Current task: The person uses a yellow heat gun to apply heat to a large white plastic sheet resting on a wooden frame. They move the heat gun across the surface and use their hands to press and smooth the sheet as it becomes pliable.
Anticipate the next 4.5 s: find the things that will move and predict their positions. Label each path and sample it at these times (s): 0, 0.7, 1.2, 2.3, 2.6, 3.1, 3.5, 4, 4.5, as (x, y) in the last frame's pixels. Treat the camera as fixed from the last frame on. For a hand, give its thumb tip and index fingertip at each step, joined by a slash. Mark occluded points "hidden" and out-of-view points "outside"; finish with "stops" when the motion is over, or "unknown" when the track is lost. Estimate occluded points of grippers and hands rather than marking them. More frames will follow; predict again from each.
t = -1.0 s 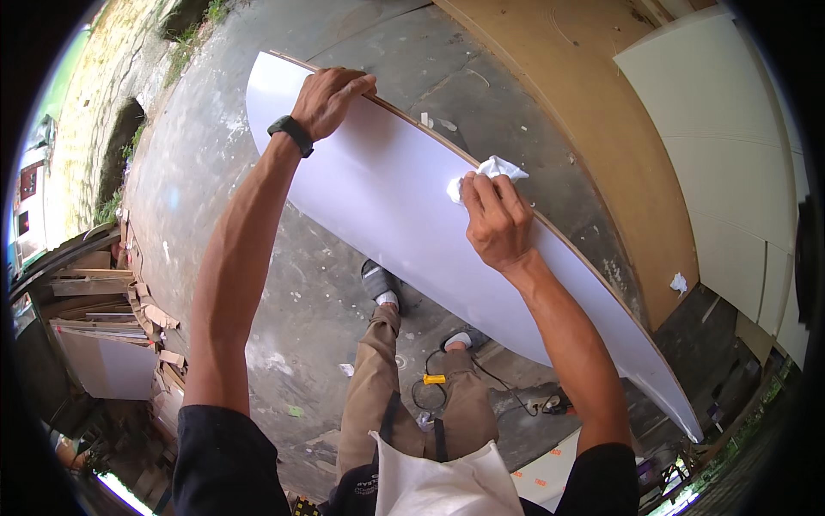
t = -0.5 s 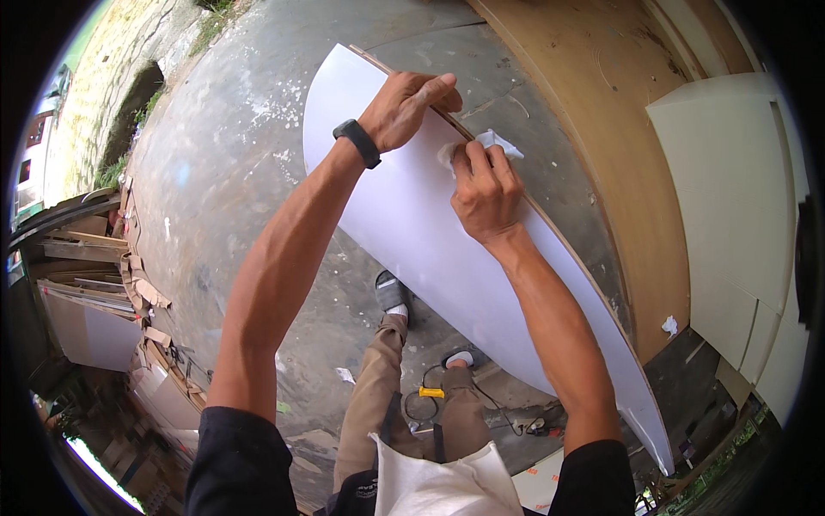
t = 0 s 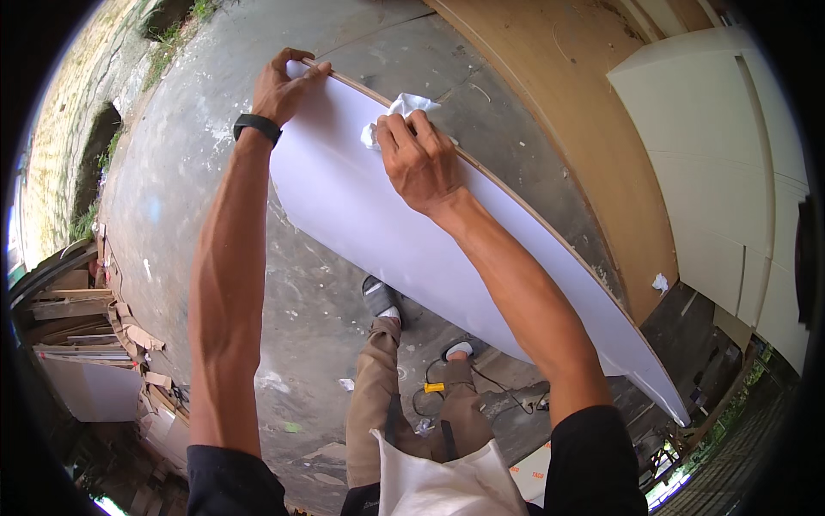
large white laminated wooden panel: (432, 245) (457, 243) (462, 268) (540, 304) (558, 329) (573, 331) (575, 333) (566, 334) (562, 338)
crumpled white cloth: (397, 116) (532, 212) (527, 225) (590, 297) (597, 290) (626, 346) (631, 356) (611, 321) (607, 318)
left hand: (328, 62)/(310, 57) (412, 109)/(399, 64) (484, 188)/(485, 189) (501, 205)/(501, 197) (598, 289)/(579, 272) (612, 288)/(581, 269) (606, 295)/(578, 274) (604, 311)/(581, 283) (600, 306)/(575, 283)
right hand: (395, 140)/(396, 137) (522, 228)/(520, 212) (517, 242)/(524, 222) (595, 301)/(604, 294) (597, 303)/(607, 296) (619, 351)/(632, 351) (630, 350)/(632, 357) (606, 323)/(611, 331) (606, 319)/(610, 321)

